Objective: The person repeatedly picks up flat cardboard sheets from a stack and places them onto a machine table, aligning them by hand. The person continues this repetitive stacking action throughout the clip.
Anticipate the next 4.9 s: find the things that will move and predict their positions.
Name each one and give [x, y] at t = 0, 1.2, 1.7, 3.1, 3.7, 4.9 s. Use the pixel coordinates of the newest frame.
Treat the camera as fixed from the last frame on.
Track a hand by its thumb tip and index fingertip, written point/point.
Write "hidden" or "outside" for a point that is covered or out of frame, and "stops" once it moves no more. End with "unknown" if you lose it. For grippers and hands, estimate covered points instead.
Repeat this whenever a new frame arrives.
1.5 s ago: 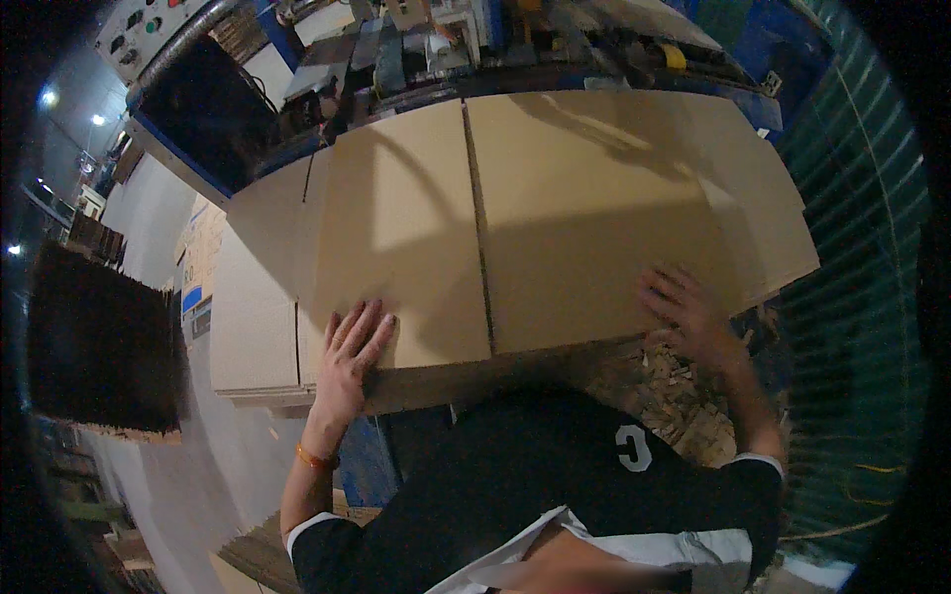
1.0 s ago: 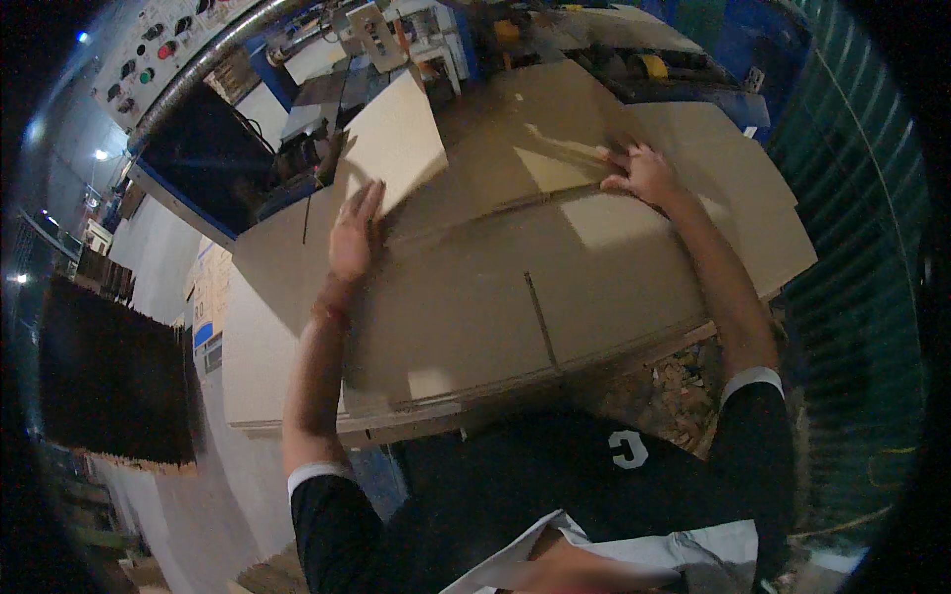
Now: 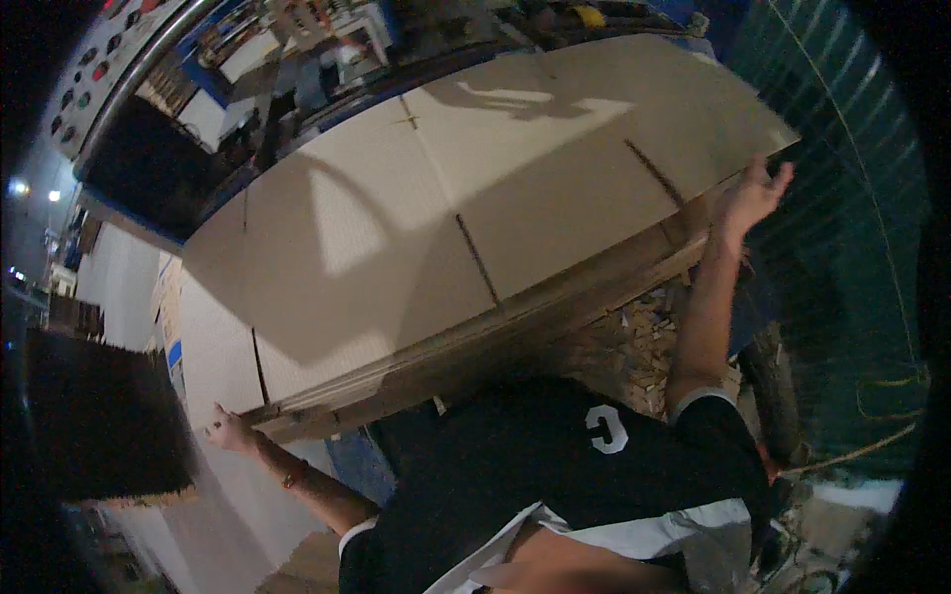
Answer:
flat brown cardboard sheet: [446, 200] [416, 194] [385, 90] hidden hidden hidden
flat brown cardboard sheet: hidden [467, 320] [467, 320] [438, 243] [420, 161] hidden
flat brown cardboard sheet: hidden hidden hidden hidden [458, 285] [458, 197]
left hand: [220, 408]/[213, 406] [348, 330]/[354, 292] [323, 192]/[291, 150] [306, 395]/[297, 367] [326, 292]/[326, 246] [176, 420]/[178, 408]
right hand: [753, 154]/[772, 152] [603, 250]/[587, 218] [544, 126]/[544, 89] [644, 301]/[636, 280] [571, 212]/[553, 169] [758, 147]/[764, 144]

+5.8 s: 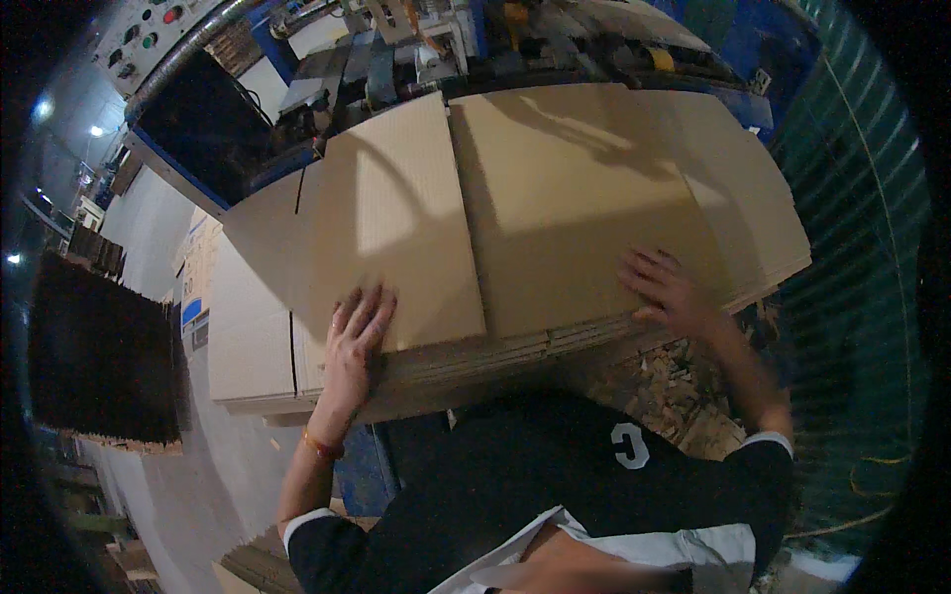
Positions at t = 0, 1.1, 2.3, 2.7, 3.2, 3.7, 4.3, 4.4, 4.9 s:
flat brown cardboard sheet: [498, 215] [471, 122] hidden hidden hidden hidden hidden hidden hidden
flat brown cardboard sheet: hidden [485, 248] [484, 250] [487, 260] [497, 170] [456, 96] hidden hidden hidden
flat brown cardboard sheet: hidden hidden hidden hidden [515, 306] [515, 306] [469, 237] [459, 232] [493, 268]
left hand: [379, 337]/[391, 295] [387, 190]/[360, 155] [199, 366]/[198, 355] [376, 391]/[393, 354] [384, 274]/[396, 233] [334, 223]/[292, 195] [216, 370]/[195, 380] [197, 381]/[185, 384] [314, 388]/[296, 354]
right hand: [637, 318]/[621, 276] [614, 175]/[612, 138] [809, 239]/[822, 221] [647, 355]/[628, 343] [644, 238]/[634, 198] [668, 170]/[680, 140] [791, 233]/[802, 233] [793, 228]/[802, 226] [677, 359]/[680, 334]

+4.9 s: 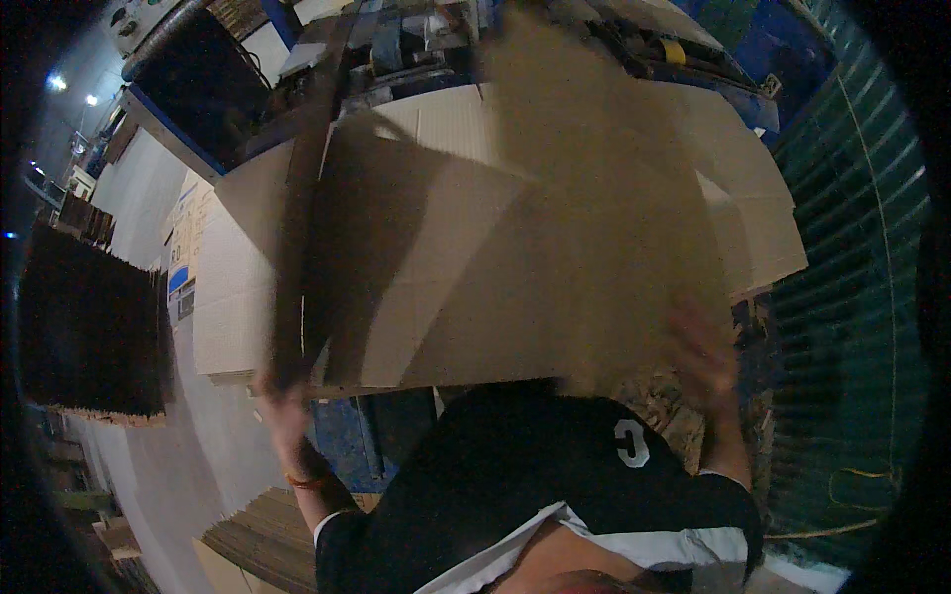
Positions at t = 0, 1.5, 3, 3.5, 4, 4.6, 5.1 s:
flat brown cardboard sheet: hidden [533, 191] [500, 175] [478, 67] hidden hidden hidden
flat brown cardboard sheet: hidden hidden [500, 312] [500, 312] [540, 187] [541, 183] [514, 227]
left hand: [302, 361]/[284, 323] [219, 336]/[206, 354] [380, 291]/[399, 253] [385, 150]/[380, 110] [237, 321]/[218, 320] [182, 330]/[180, 321] [369, 356]/[384, 327]
right hand: [689, 347]/[695, 321] [744, 241]/[778, 250] [619, 282]/[615, 233] [592, 147]/[595, 115] [739, 229]/[762, 248] [806, 213]/[812, 209] [643, 354]/[626, 337]

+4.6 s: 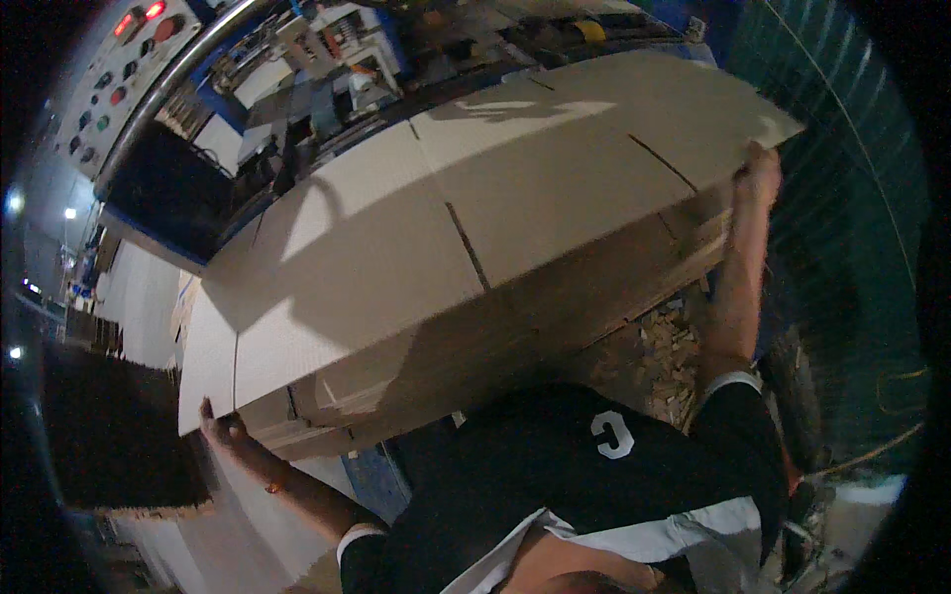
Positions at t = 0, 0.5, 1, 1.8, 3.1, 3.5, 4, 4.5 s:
flat brown cardboard sheet: [453, 205] [451, 250] [420, 185] [374, 79] hidden hidden hidden hidden
flat brown cardboard sheet: hidden hidden [474, 298] [413, 251] [450, 246] [439, 197] [421, 122] hidden
flat brown cardboard sheet: hidden hidden hidden hidden hidden [476, 321] [476, 321] [474, 221]
left hand: [202, 409]/[198, 401] [365, 398]/[371, 369] [357, 300]/[347, 254] [266, 391]/[248, 427] [373, 388]/[383, 351] [359, 333]/[369, 297] [328, 221]/[303, 181] [242, 406]/[230, 410]
right hand: [754, 140]/[760, 134] [622, 334]/[597, 322] [585, 225]/[559, 186] [719, 207]/[738, 189] [624, 312]/[604, 294] [608, 251]/[589, 208] [556, 137]/[562, 102] [699, 186]/[735, 193]

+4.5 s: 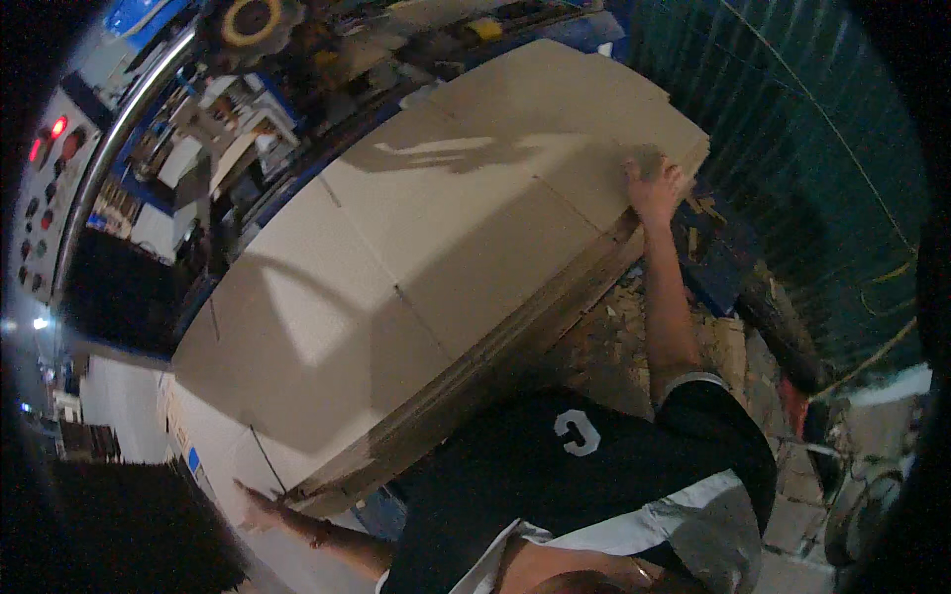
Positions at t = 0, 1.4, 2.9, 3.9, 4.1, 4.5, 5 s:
flat brown cardboard sheet: [401, 260] [367, 253] hidden hidden hidden hidden hidden
flat brown cardboard sheet: hidden [430, 365] [365, 287] [390, 314] [401, 324] [384, 298] [336, 184]
left hand: [242, 484]/[232, 490] [331, 405]/[319, 368] [251, 515]/[246, 513] [231, 510]/[222, 499] [315, 490]/[294, 467] [335, 455]/[336, 420] [269, 305]/[250, 269]
right hand: [627, 160]/[666, 156] [539, 256]/[509, 222] outside/[239, 504] [689, 190]/[691, 161] [606, 330]/[579, 319] [594, 311]/[563, 288] [460, 165]/[456, 134]

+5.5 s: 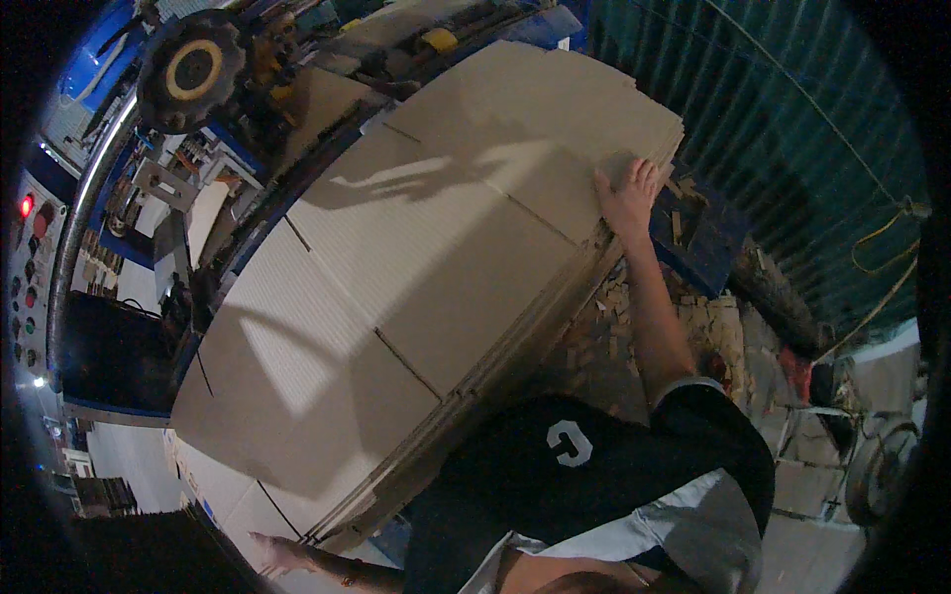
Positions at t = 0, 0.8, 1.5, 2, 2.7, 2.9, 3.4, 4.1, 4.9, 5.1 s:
flat brown cardboard sheet: [379, 275] [325, 322] [355, 338] [297, 240] [279, 173] [279, 173] hidden hidden hidden hidden
flat brown cardboard sheet: hidden hidden hidden [392, 300] [392, 300] [399, 271] [373, 303] [376, 331] [307, 237] [278, 204]
left hand: [244, 526]/[237, 540] [216, 543]/[208, 536] [351, 485]/[343, 452] [273, 359]/[254, 330] [221, 450]/[198, 465] [259, 530]/[256, 553] [227, 555]/[221, 566] [353, 492]/[331, 470] [273, 366]/[251, 335] [247, 357]/[213, 338]
right hand: [598, 167]/[638, 152] [638, 74]/[637, 56] [559, 316]/[526, 319] [441, 200]/[426, 171] [453, 168]/[466, 123] [601, 158]/[646, 151] [630, 84]/[645, 79] [579, 334]/[557, 333] [441, 193]/[426, 179] [429, 178]/[412, 143]

